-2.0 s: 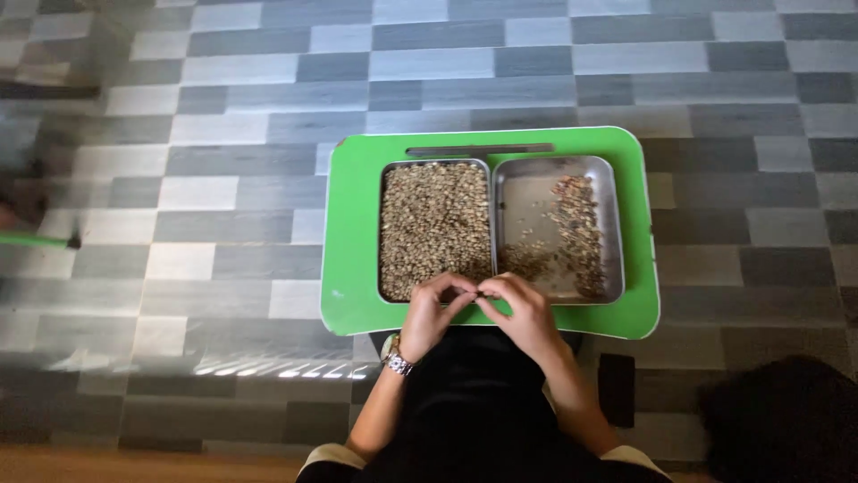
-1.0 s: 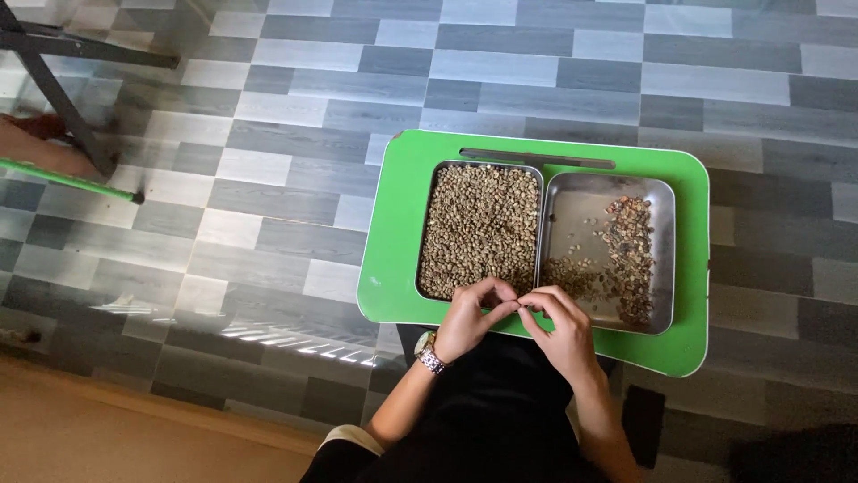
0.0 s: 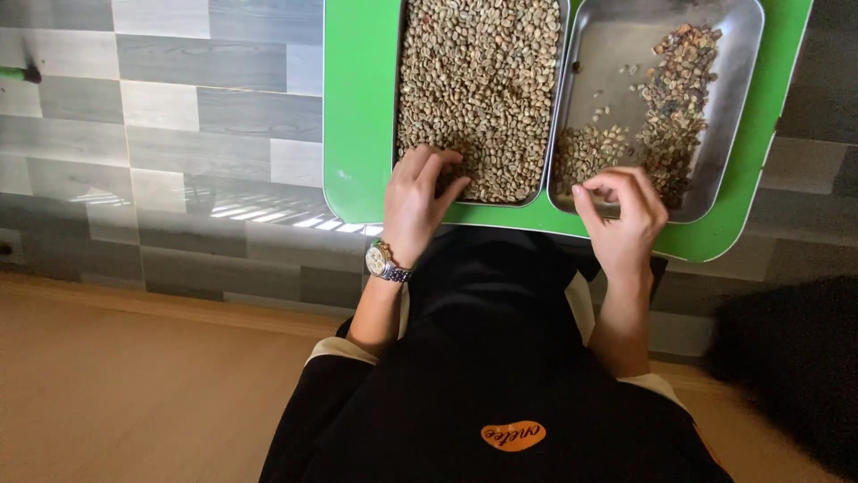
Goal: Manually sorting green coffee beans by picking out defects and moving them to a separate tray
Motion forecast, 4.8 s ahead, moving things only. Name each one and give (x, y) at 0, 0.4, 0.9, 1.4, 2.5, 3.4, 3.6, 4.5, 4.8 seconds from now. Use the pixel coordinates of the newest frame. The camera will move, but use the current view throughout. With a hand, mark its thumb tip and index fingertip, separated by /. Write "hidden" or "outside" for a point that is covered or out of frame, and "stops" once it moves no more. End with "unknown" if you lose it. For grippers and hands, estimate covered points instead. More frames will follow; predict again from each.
green coffee bean: hidden hidden hidden hidden (490, 164) (504, 173) (472, 163) (530, 207) hidden
left hand: (468, 178)/(458, 159) (480, 173)/(473, 157) (475, 165)/(470, 154) (472, 169)/(473, 157) (489, 165)/(487, 164) (498, 173)/(505, 171) (467, 165)/(473, 162) (532, 204)/(515, 212) (492, 187)/(484, 187)
right hand: (580, 178)/(589, 184) (577, 181)/(584, 184) (574, 185)/(582, 187) (572, 189)/(579, 191) (559, 191)/(564, 191) (535, 174)/(540, 176) (578, 168)/(584, 171) (533, 203)/(534, 210) (572, 186)/(577, 190)

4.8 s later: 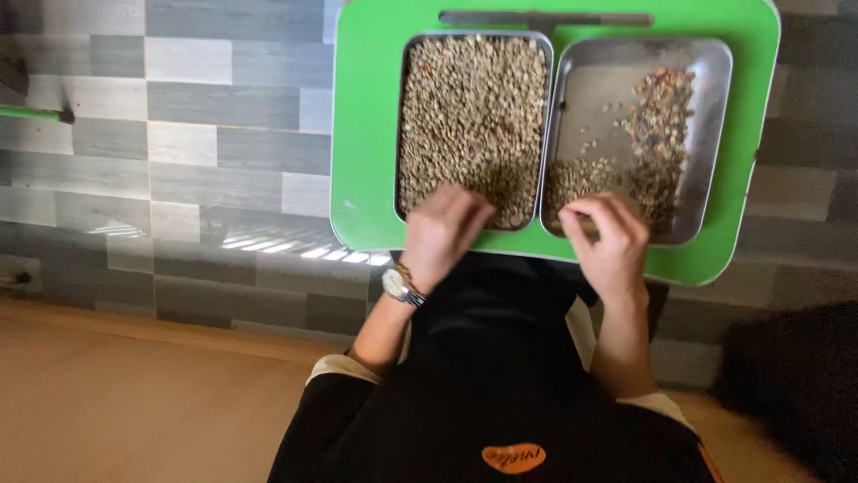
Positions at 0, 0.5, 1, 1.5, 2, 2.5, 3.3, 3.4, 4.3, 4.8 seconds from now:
left hand: (487, 207)/(480, 207) (538, 283)/(541, 252) (530, 247)/(530, 226) (521, 263)/(521, 252) (528, 283)/(525, 278) (612, 210)/(613, 204) (451, 164)/(442, 152) (452, 164)/(443, 153) (449, 165)/(442, 161) (449, 163)/(443, 161)
right hand: (566, 205)/(570, 209) (593, 202)/(595, 209) (591, 197)/(592, 203) (586, 197)/(589, 203) (588, 195)/(592, 201) (632, 195)/(625, 202) (583, 178)/(585, 181) stops

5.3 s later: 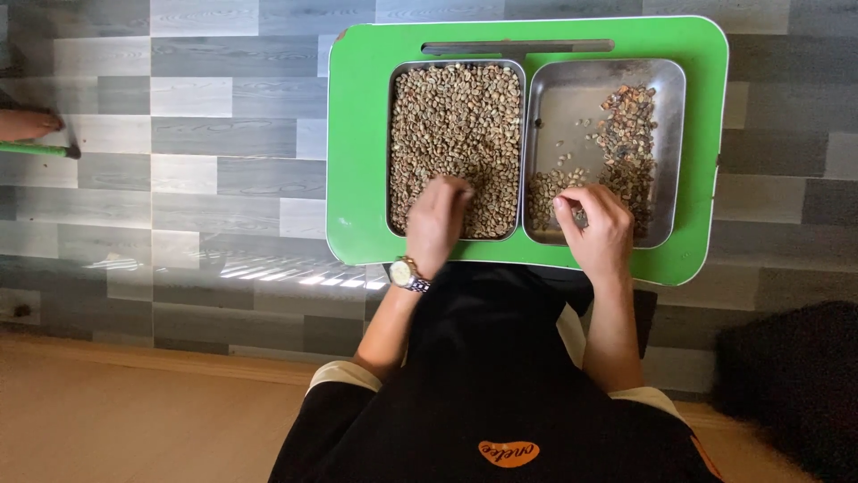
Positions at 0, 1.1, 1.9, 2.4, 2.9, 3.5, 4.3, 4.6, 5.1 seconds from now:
left hand: (469, 190)/(468, 189) (502, 220)/(508, 222) (511, 225)/(516, 225) (448, 162)/(458, 149) (454, 155)/(462, 146) (460, 157)/(471, 154) (510, 222)/(534, 198) (501, 227)/(521, 205) (508, 219)/(510, 208)
right hand: (559, 195)/(561, 200) (550, 208)/(552, 210) (530, 220)/(530, 218) (560, 209)/(564, 210) (558, 209)/(563, 208) (555, 208)/(559, 208) (525, 211)/(531, 208) (529, 214)/(535, 216) (528, 220)/(541, 209)

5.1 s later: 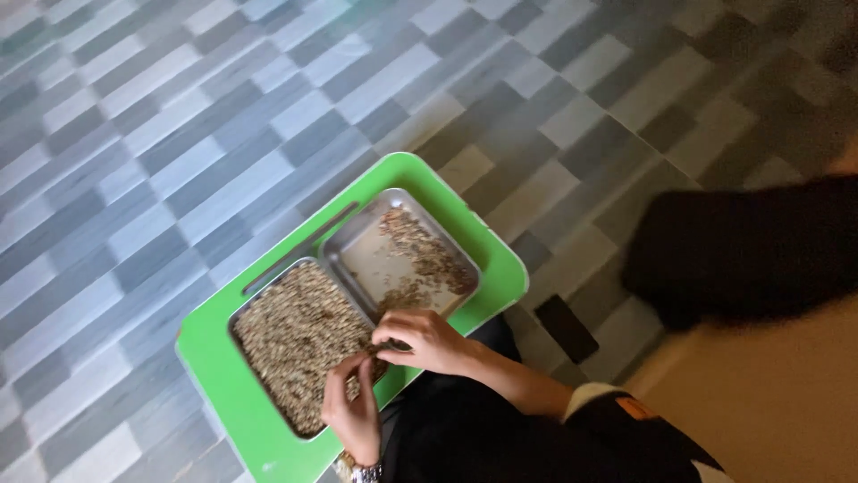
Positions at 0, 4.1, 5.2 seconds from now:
right hand: (383, 353)/(379, 342) (371, 358)/(377, 359) (367, 365)/(368, 362)

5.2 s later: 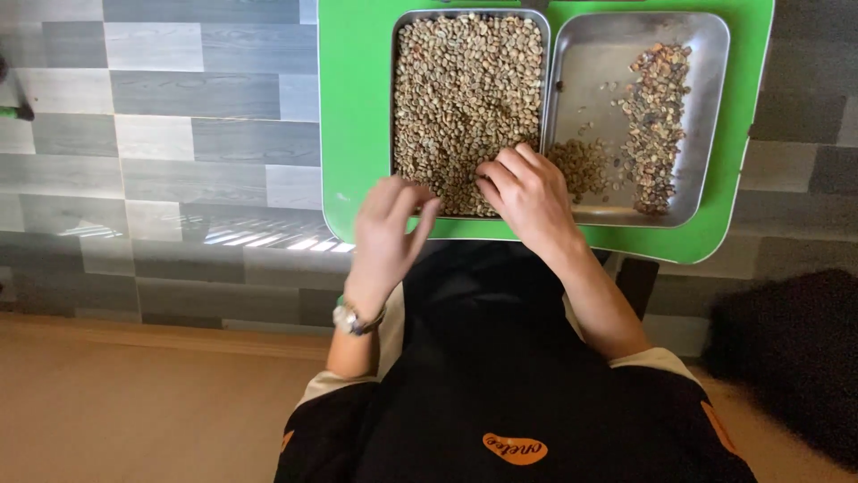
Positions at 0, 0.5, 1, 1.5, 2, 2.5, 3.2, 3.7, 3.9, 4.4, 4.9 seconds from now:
left hand: (434, 196)/(430, 202) (476, 177)/(477, 173) (477, 181)/(473, 175) (476, 181)/(472, 175) (473, 185)/(471, 176) (480, 183)/(473, 182) (518, 200)/(512, 200) (527, 208)/(519, 212) (533, 212)/(512, 217) (499, 205)/(493, 198) (497, 206)/(484, 207)
right hand: (479, 174)/(484, 172) (510, 189)/(513, 185) (534, 198)/(534, 196) (532, 191)/(536, 186) (513, 187)/(519, 177) (516, 182)/(520, 182) (533, 195)/(533, 197) (526, 207)/(525, 209) (537, 204)/(536, 205) (513, 206)/(522, 202) (503, 217)/(517, 213)

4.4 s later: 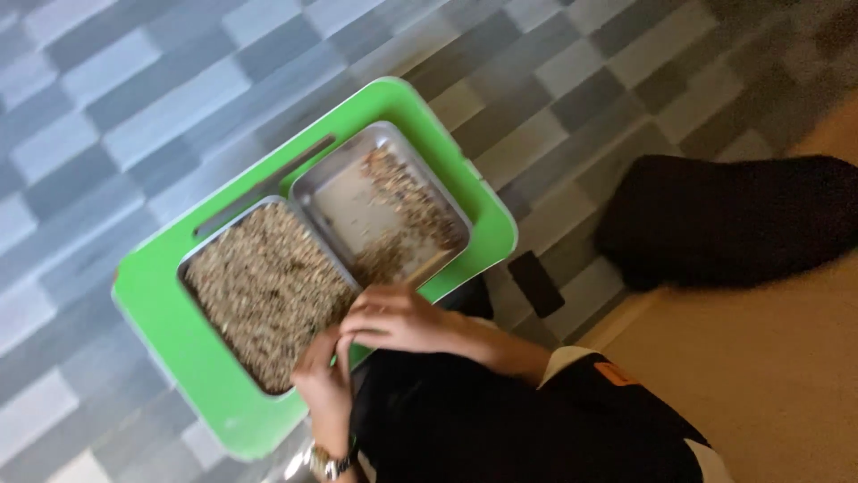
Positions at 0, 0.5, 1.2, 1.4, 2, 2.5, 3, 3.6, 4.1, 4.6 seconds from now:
left hand: (349, 335)/(343, 333) (345, 339)/(345, 342) (328, 338)/(312, 334) (324, 339)/(310, 333) (320, 337)/(304, 330) (318, 332)/(312, 330) (326, 330)/(319, 329) (321, 333)/(314, 334) (323, 332)/(318, 337) (334, 334)/(332, 337)
right hand: (352, 332)/(349, 328) (348, 346)/(348, 339) (381, 286)/(383, 288) (379, 290)/(382, 293) (391, 300)/(394, 299) (387, 294)/(390, 295) (386, 296)/(389, 297) (355, 310)/(352, 305) (347, 311)/(344, 310) (390, 272)/(388, 274)

